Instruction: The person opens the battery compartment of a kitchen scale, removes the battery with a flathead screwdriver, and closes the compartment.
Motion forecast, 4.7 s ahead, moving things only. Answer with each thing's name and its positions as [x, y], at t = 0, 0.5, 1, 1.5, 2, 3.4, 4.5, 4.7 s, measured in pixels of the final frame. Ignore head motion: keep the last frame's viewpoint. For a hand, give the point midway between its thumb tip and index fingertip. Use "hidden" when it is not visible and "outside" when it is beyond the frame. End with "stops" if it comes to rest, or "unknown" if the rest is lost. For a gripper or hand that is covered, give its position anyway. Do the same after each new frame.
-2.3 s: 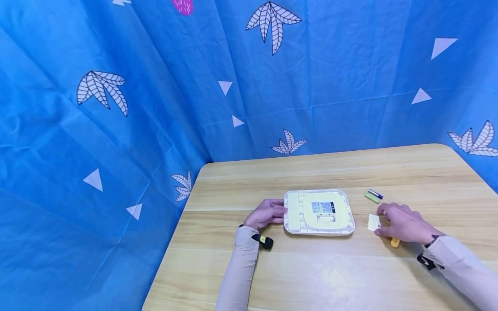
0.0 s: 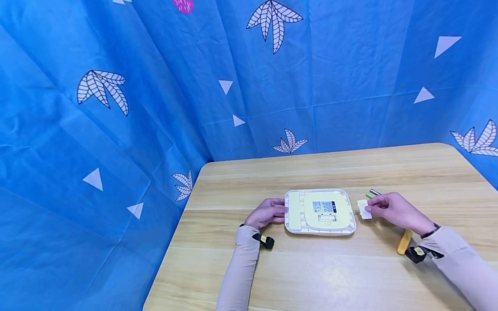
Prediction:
small white battery cover: [364, 209] [350, 205] [339, 204] [329, 211] [327, 213] stops
right hand: [364, 210] [351, 203] [338, 205] [329, 210] [325, 214] [324, 221] [330, 219] [330, 220]

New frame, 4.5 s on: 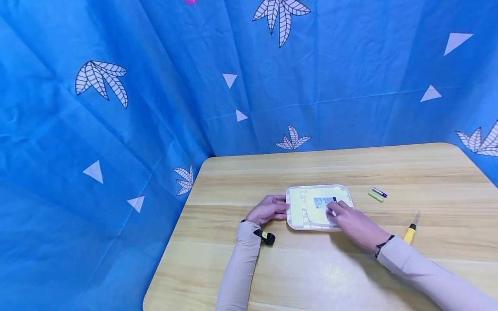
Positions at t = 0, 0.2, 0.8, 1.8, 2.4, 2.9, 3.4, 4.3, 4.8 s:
white and yellow kitchen scale: [319, 208] [319, 208] [319, 208] [319, 208] [323, 209] [323, 208] [322, 199] [324, 190] [325, 192]
left hand: [287, 203] [287, 203] [288, 204] [288, 204] [289, 204] [287, 203] [287, 194] stops
right hand: [333, 218] [334, 218] [337, 208] [351, 203] [350, 202] [350, 202] [352, 193] [354, 189] [355, 194]

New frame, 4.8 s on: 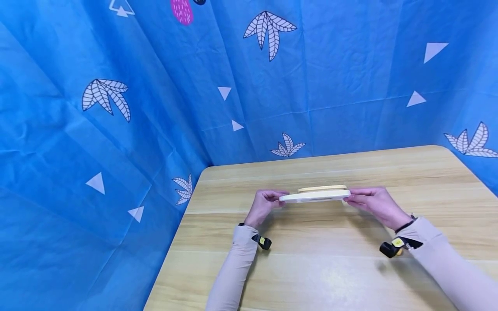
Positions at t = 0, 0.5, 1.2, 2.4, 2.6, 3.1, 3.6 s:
white and yellow kitchen scale: [315, 194] [313, 199] [314, 209] [314, 212] [314, 212] [313, 211] hidden
right hand: [346, 196] [345, 201] [343, 212] [343, 221] stops

